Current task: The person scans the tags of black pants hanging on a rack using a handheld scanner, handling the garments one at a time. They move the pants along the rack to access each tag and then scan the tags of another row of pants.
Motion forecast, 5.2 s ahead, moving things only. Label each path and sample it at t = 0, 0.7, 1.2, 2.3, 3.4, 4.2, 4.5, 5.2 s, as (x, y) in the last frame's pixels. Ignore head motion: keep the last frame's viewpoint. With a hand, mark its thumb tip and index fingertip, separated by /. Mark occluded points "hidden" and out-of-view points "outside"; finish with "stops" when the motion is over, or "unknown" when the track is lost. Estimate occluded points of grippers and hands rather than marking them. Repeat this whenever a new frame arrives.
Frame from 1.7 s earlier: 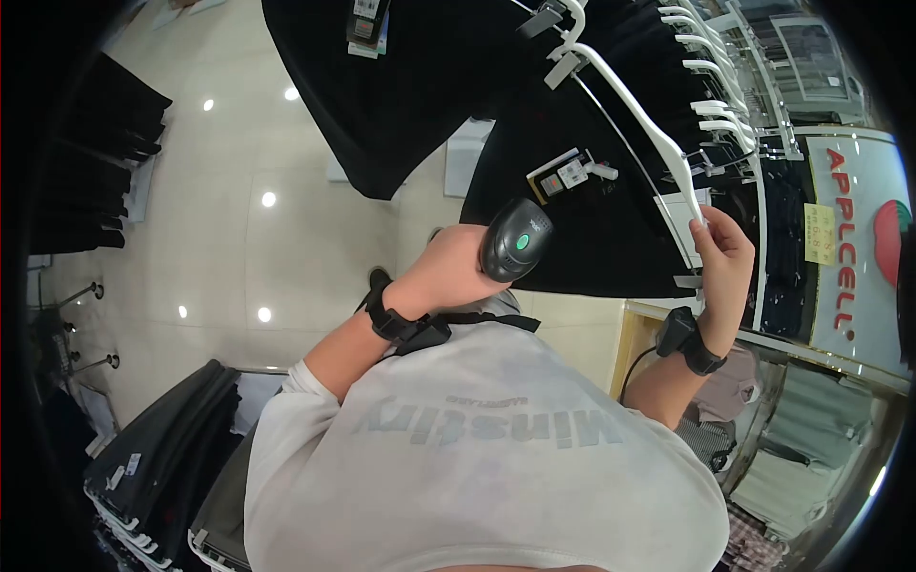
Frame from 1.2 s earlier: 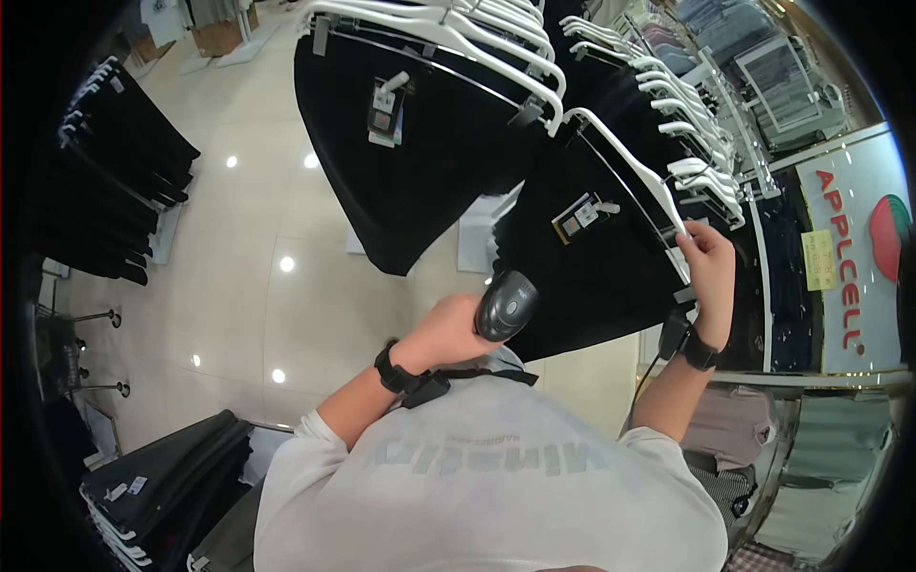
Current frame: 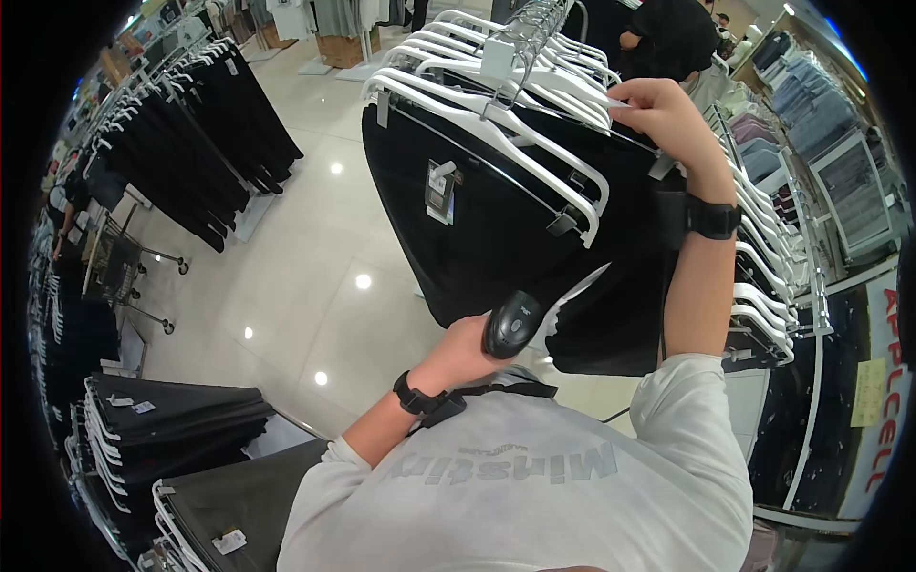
black handheld barcode scanner: (511, 325) (509, 321) (511, 323) (516, 352) (545, 406) (540, 405) (541, 410) (523, 406)
black pants on white hanger: hidden hidden (601, 208) (648, 283) (621, 384) (621, 382) (619, 388) (626, 352)
left hand: (517, 353)/(512, 335) (515, 349)/(508, 331) (515, 351)/(507, 333) (516, 380)/(515, 363) (533, 427)/(531, 413) (525, 424)/(527, 411) (529, 427)/(523, 417) (512, 430)/(514, 413)
right hand: (612, 113)/(608, 102) (589, 114)/(582, 102) (562, 134)/(552, 121) (750, 231)/(752, 236) (710, 427)/(717, 420) (708, 423)/(714, 418) (706, 426)/(711, 421) (723, 331)/(731, 331)

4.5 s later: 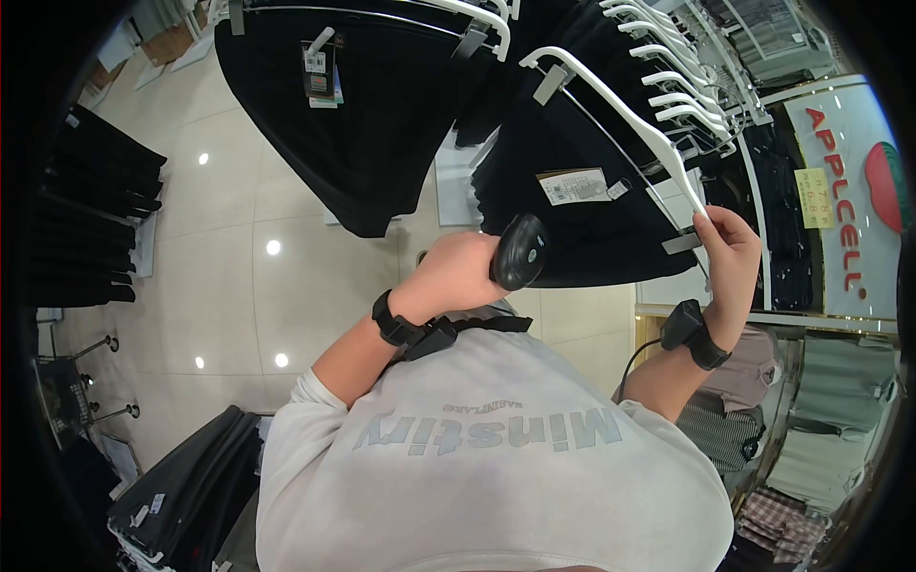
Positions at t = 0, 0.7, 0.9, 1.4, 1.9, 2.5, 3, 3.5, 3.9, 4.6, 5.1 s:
black handheld barcode scanner: (520, 253) (500, 256) (491, 254) (476, 226) (472, 183) (476, 151) (481, 136) (478, 139) (480, 144) (492, 183) (491, 193)
black pants on white hanger: (590, 203) (584, 162) (573, 139) (567, 92) (528, 41) hidden hidden hidden hidden hidden hidden
black pants on white hanger: hidden hidden hidden hidden hidden hidden hidden outside (551, 13) (570, 106) (562, 172)
left hand: (517, 275)/(504, 269) (500, 287)/(493, 268) (492, 287)/(484, 269) (476, 261)/(467, 245) (479, 214)/(467, 200) (488, 174)/(473, 165) (495, 152)/(478, 148) (493, 155)/(476, 155) (491, 163)/(476, 155) (492, 209)/(485, 195) (485, 226)/(481, 211)
right hand: (696, 215)/(697, 210) (679, 118)/(684, 120) (660, 74)/(665, 77) outside outside outside outside outside outside (678, 98)/(679, 78) (677, 180)/(677, 162)

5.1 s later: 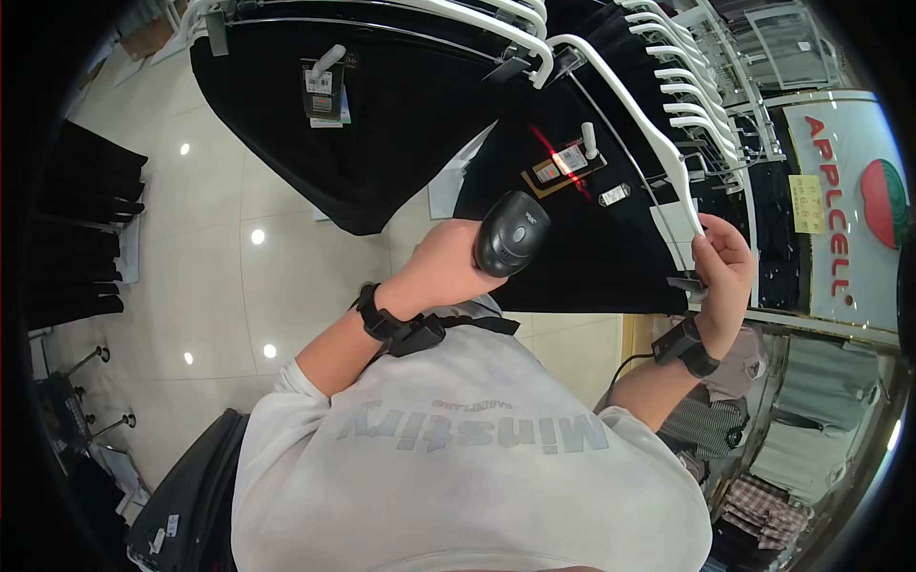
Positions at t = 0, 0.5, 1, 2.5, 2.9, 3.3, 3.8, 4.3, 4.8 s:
black handheld barcode scanner: (511, 235) (508, 245) (477, 249) (432, 160) (439, 154) (443, 156) (440, 165) (474, 183) (515, 229)
black pants on white hanger: (584, 214) (583, 222) (590, 184) (546, 12) hidden hidden hidden hidden hidden
black pants on white hanger: hidden hidden hidden hidden hidden (534, 41) (576, 26) (615, 98) (585, 169)
left hand: (505, 270)/(500, 253) (506, 281)/(500, 268) (480, 288)/(472, 268) (450, 190)/(435, 171) (461, 180)/(443, 168) (466, 182)/(447, 170) (460, 194)/(444, 175) (484, 218)/(475, 198) (513, 265)/(507, 249)
right hand: (696, 235)/(698, 216) (687, 243)/(688, 222) (696, 159)/(692, 142) outside outside outside outside (696, 30)/(697, 37) (686, 170)/(688, 170)

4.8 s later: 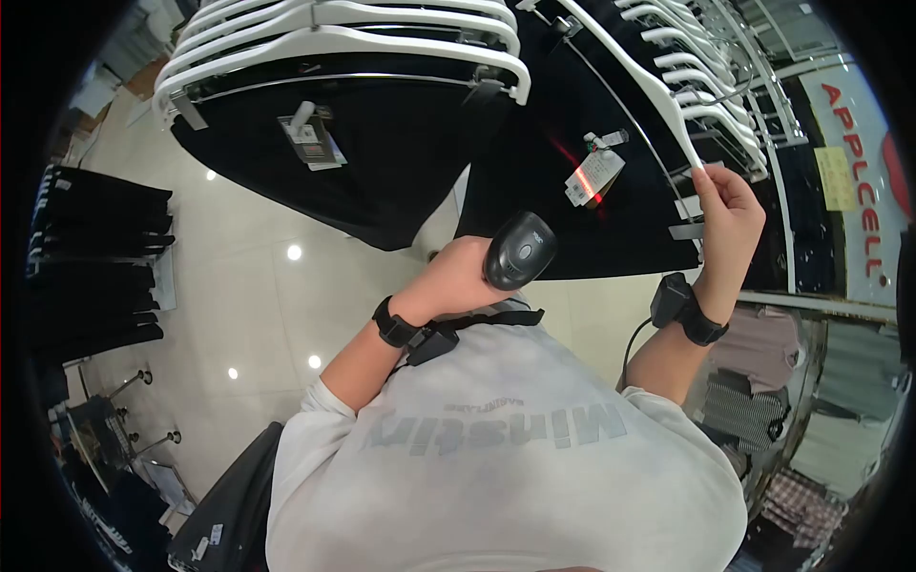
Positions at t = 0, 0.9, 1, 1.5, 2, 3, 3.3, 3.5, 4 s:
black handheld barcode scanner: (520, 250) (536, 264) (539, 265) (543, 270) (522, 251) (481, 200) (474, 195) (460, 187) (452, 180)
black pants on white hanger: (587, 179) (598, 195) (599, 197) (603, 201) (596, 153) (589, 79) (562, 64) (560, 52) (567, 46)
left hand: (519, 288)/(513, 270) (538, 301)/(530, 289) (542, 302)/(533, 292) (546, 309)/(540, 292) (530, 290)/(523, 273) (494, 236)/(483, 223) (488, 224)/(479, 208) (477, 218)/(466, 202) (470, 209)/(458, 194)
right hand: (696, 169)/(700, 167) (713, 214)/(717, 212) (713, 213)/(717, 211) (711, 210)/(715, 210) (682, 80)/(689, 81) outside outside outside outside

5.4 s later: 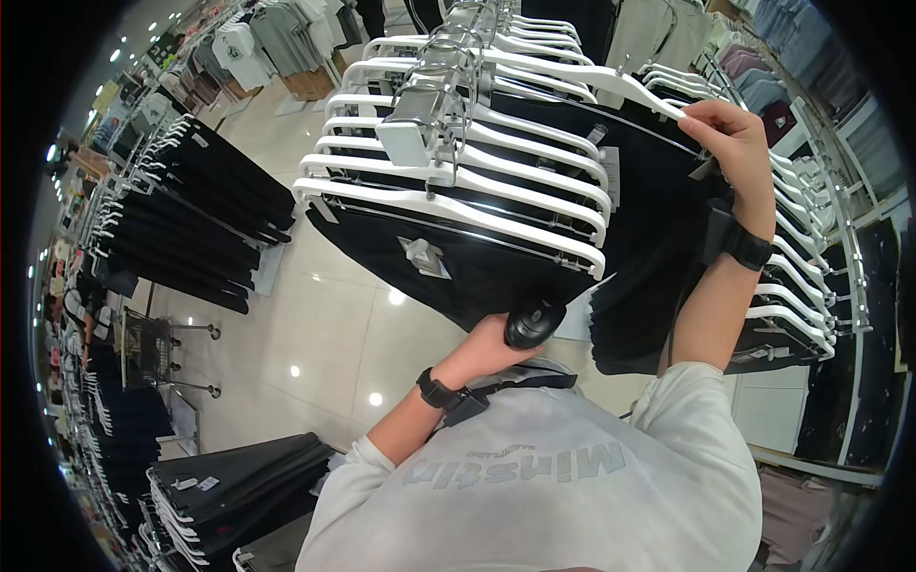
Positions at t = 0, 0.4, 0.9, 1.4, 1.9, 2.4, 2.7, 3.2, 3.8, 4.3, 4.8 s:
black handheld barcode scanner: (534, 323) (533, 323) (537, 320) (543, 323) (543, 322) (540, 322) (535, 325) (531, 332) (546, 358) (572, 397) (606, 397)
black pants on white hanger: (658, 222) (631, 249) (632, 192) (611, 193) hidden hidden hidden hidden hidden hidden hidden
black pants on white hanger: hidden hidden hidden hidden hidden hidden (607, 161) (654, 190) (655, 299) (615, 373) (606, 419)
left hand: (540, 351)/(533, 331) (540, 350)/(532, 331) (542, 349)/(536, 330) (549, 352)/(542, 331) (550, 351)/(542, 332) (548, 351)/(540, 332) (544, 352)/(536, 332) (541, 361)/(536, 339) (548, 394)/(544, 379) (570, 430)/(586, 391) (591, 415)/(614, 354)
right hand: (683, 122)/(683, 116) (618, 150)/(621, 145) (587, 77)/(594, 75) (540, 112)/(548, 109) (557, 113)/(550, 104) (549, 99)/(533, 83) (530, 93)/(530, 90) (678, 111)/(679, 117) (734, 245)/(738, 247) (694, 388)/(698, 385) (677, 442)/(682, 435)

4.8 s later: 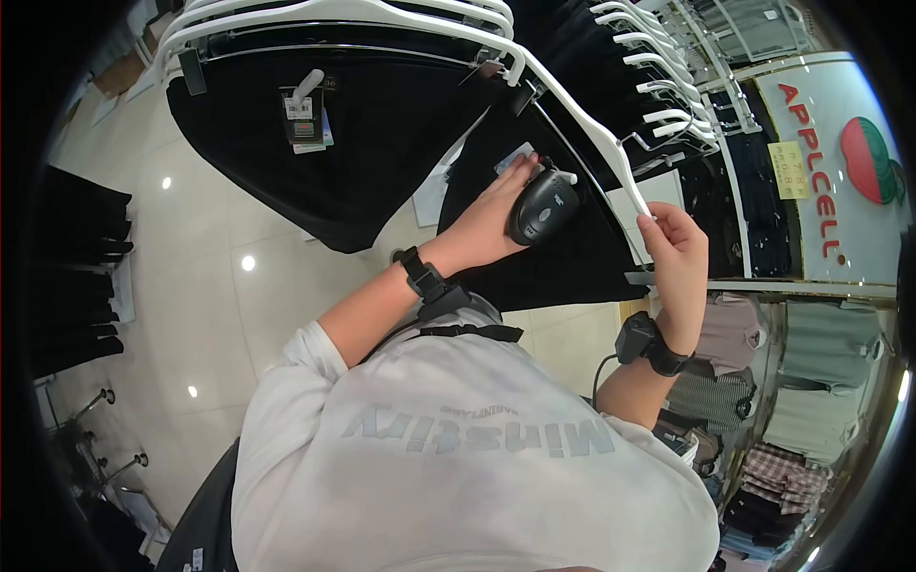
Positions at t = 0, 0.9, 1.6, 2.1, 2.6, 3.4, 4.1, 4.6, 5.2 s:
black handheld barcode scanner: (542, 207) (516, 248) (531, 237) (533, 229) (544, 238) (568, 239) (558, 232) (559, 228) (541, 231)
black pants on white hanger: (558, 222) (544, 217) (556, 231) (568, 227) (576, 231) (593, 216) (594, 220) (599, 218) (610, 220)
left hand: (532, 234)/(539, 159) (519, 282)/(521, 260) (530, 272)/(526, 263) (536, 264)/(528, 257) (548, 272)/(543, 259) (565, 265)/(563, 199) (564, 260)/(560, 203) (570, 255)/(565, 211) (555, 259)/(542, 235)
right hand: (641, 216)/(639, 212) (646, 210)/(649, 207) (658, 202)/(659, 197) (659, 207)/(660, 202) (663, 215)/(662, 209) (663, 214)/(661, 210) (665, 216)/(661, 211) (660, 217)/(656, 210) (656, 222)/(651, 215)

